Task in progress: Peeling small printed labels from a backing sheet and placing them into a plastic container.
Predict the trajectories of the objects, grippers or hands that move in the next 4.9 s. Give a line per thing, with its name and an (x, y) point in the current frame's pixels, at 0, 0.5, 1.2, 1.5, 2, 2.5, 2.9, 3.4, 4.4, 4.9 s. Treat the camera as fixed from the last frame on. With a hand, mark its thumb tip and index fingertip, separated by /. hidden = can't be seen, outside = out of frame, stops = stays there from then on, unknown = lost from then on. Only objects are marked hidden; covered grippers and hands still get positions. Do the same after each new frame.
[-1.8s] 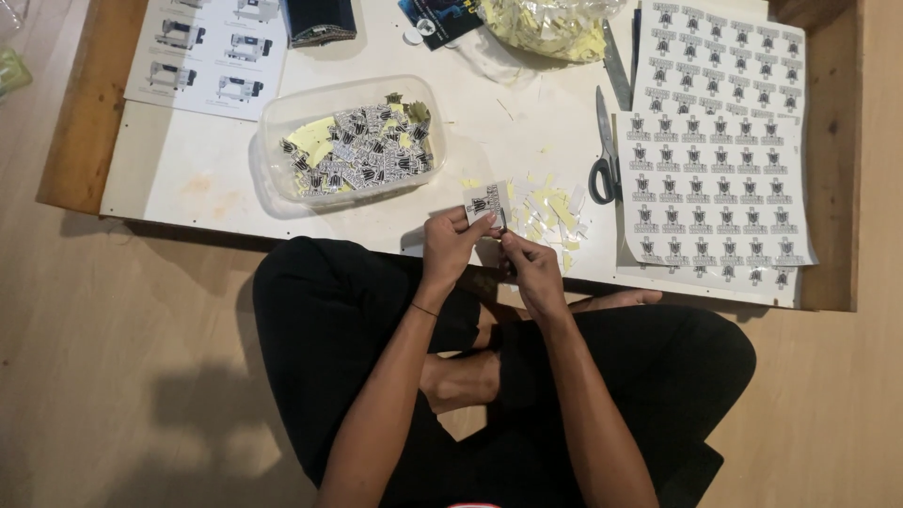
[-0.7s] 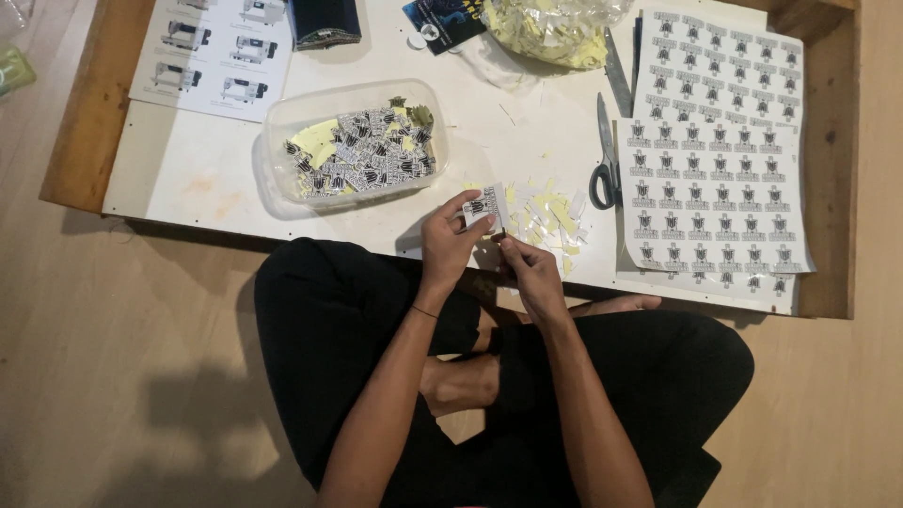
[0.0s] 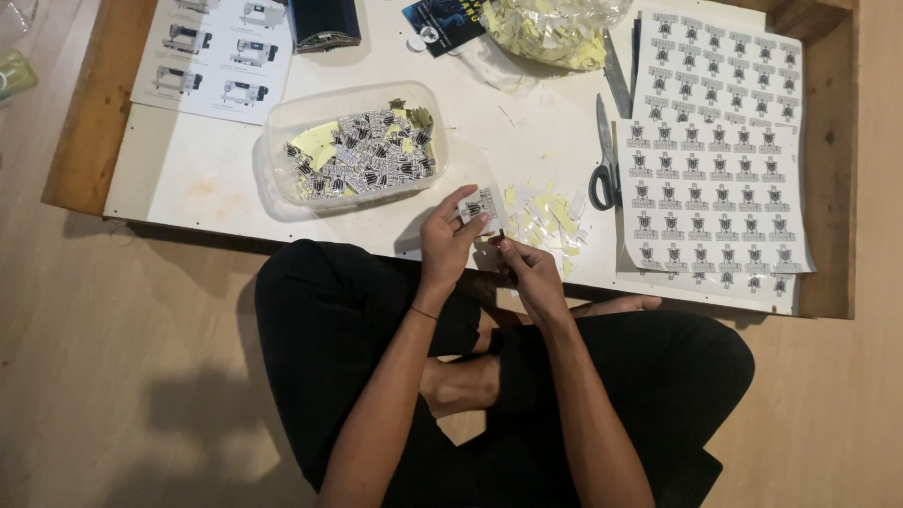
left hand: (485, 216)/(473, 189) (487, 215)/(479, 188) (488, 215)/(488, 198) (489, 213)/(485, 191) (488, 215)/(479, 194) (488, 217)/(479, 195) (489, 217)/(480, 195) (489, 219)/(480, 196) (483, 212)/(475, 197) (494, 220)/(488, 202)
right hand: (503, 243)/(498, 234) (503, 242)/(496, 234) (500, 247)/(497, 233) (503, 245)/(488, 247) (504, 243)/(489, 250) (502, 243)/(492, 256) (503, 243)/(492, 255) (500, 244)/(491, 259) (509, 245)/(498, 238) (512, 241)/(496, 246)

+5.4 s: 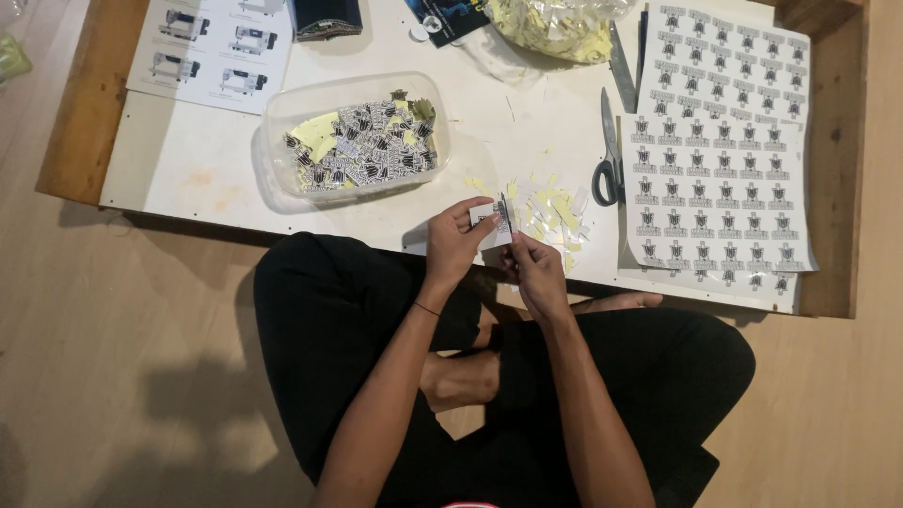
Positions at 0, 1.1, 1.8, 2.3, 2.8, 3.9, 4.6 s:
small printed label: (491, 222) (489, 223) (488, 226) (496, 234) (503, 223) (489, 216) (485, 200)
small black thread snips: (511, 230) (510, 230) (534, 237) (548, 232) (549, 230) (538, 231) (503, 239)
left hand: (499, 217)/(494, 200) (498, 216)/(493, 202) (494, 216)/(494, 201) (511, 234)/(503, 219) (498, 215)/(496, 214) (496, 213)/(491, 202) (486, 208)/(471, 182)
right hand: (515, 237)/(501, 234) (512, 239)/(498, 241) (502, 240)/(507, 240) (520, 230)/(523, 232) (522, 224)/(520, 235) (513, 229)/(510, 237) (509, 233)/(490, 254)

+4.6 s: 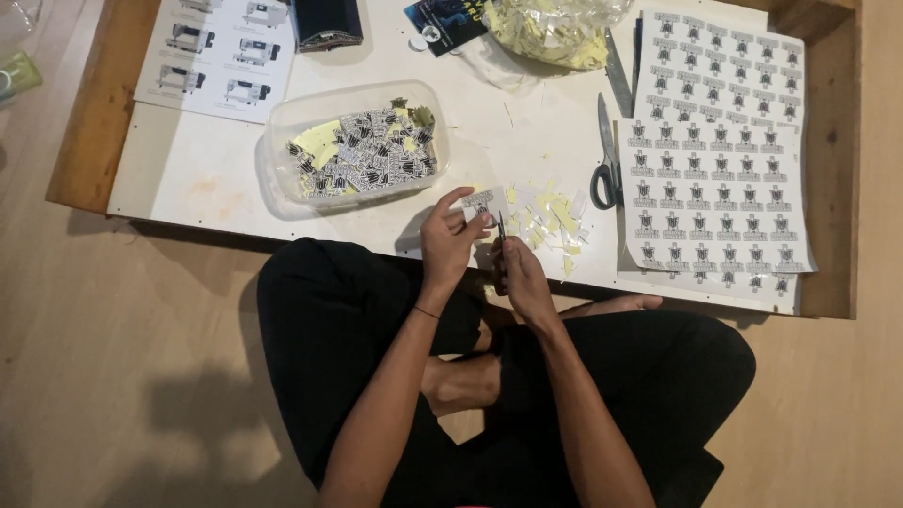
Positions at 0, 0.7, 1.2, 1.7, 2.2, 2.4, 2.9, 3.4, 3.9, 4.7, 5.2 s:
small printed label: (484, 206) (488, 212) (490, 212) (490, 213) (488, 214) (485, 214) (481, 211) (491, 222) (490, 223) (487, 227) (501, 224)
small black thread snips: (502, 244) (504, 243) (504, 242) (504, 241) (503, 241) (503, 239) (500, 243) (509, 234) (508, 235) (519, 238) (540, 234)
left hand: (485, 214)/(471, 188) (489, 218)/(480, 195) (495, 220)/(482, 192) (497, 219)/(485, 191) (492, 216)/(480, 195) (487, 215)/(477, 196) (483, 212)/(473, 192) (494, 225)/(483, 204) (495, 226)/(485, 207) (493, 223)/(487, 211) (499, 231)/(493, 219)
right hand: (509, 239)/(490, 259) (513, 239)/(495, 255) (510, 238)/(491, 255) (513, 238)/(495, 257) (511, 239)/(496, 259) (511, 239)/(496, 260) (509, 238)/(492, 260) (513, 240)/(493, 258) (511, 238)/(494, 258) (500, 242)/(502, 252) (520, 234)/(518, 235)

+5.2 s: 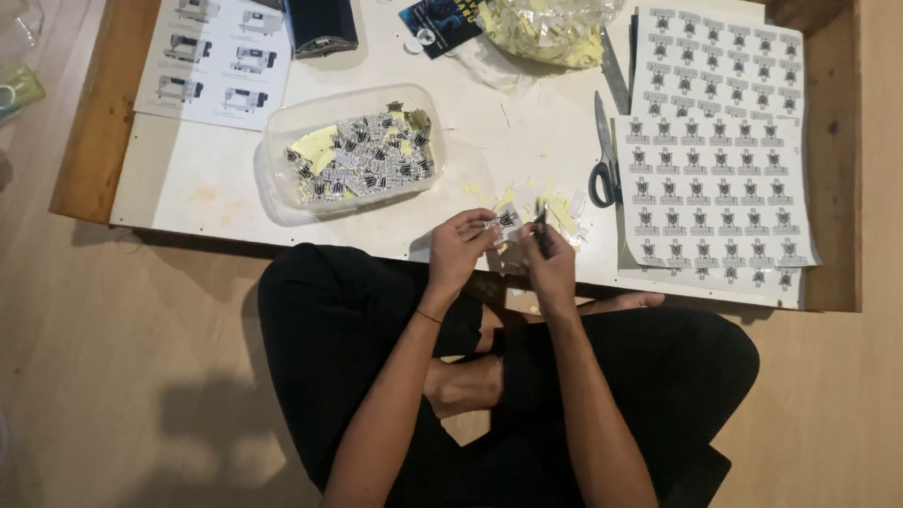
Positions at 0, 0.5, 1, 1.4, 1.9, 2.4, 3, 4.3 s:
small printed label: (502, 222) (502, 216) (502, 221) (493, 204) (498, 211) (493, 219) stops
small black thread snips: (542, 231) (518, 233) (515, 232) (505, 235) stops
left hand: (501, 229)/(494, 217) (492, 222)/(491, 196) (496, 227)/(492, 205) (485, 219)/(470, 187) (485, 220)/(469, 184) (496, 232)/(482, 201) (497, 223)/(491, 201) (499, 222)/(493, 201)
right hand: (521, 232)/(520, 233) (529, 234)/(508, 237) (519, 236)/(505, 238) (509, 239)/(495, 259) (508, 240)/(497, 267) (515, 236)/(502, 262) (512, 242)/(499, 232) (513, 240)/(500, 227)

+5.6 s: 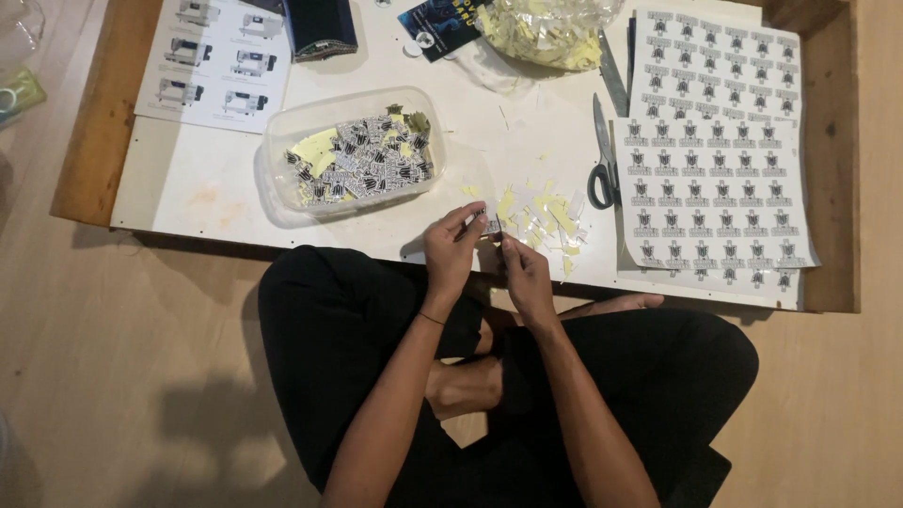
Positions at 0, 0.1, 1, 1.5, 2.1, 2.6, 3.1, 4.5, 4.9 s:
small printed label: (485, 224) (485, 224) (493, 227) (493, 227) (507, 225) (491, 211) (491, 209) (500, 217) (488, 214)
small black thread snips: (499, 236) (499, 235) (507, 229) (508, 228) (542, 231) (516, 235) (501, 239) stops
left hand: (484, 216)/(481, 201) (485, 215)/(480, 200) (497, 227)/(496, 211) (494, 227)/(496, 208) (506, 232)/(495, 209) (480, 219)/(473, 206) (482, 222)/(473, 209) (490, 228)/(483, 218) (477, 220)/(476, 215)
right hand: (506, 241)/(488, 242) (507, 241)/(489, 240) (514, 237)/(502, 228) (515, 238)/(503, 231) (521, 230)/(520, 233) (531, 231)/(505, 250) (507, 242)/(491, 247) stops

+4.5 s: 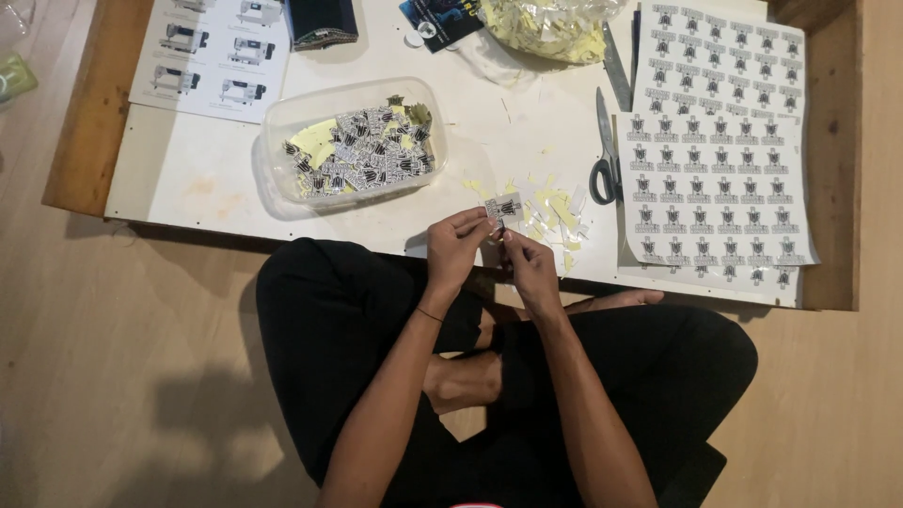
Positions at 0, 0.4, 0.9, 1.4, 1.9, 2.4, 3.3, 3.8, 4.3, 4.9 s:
small black thread snips: (502, 234) (501, 233) (502, 232) (502, 231) (505, 236) (524, 235) (509, 235) stops
right hand: (508, 233)/(491, 238) (508, 236)/(493, 235) (508, 234)/(491, 234) (508, 230)/(490, 241) (498, 235)/(488, 241) (510, 231)/(504, 229) (516, 229)/(501, 258) (511, 232)/(498, 261) stops

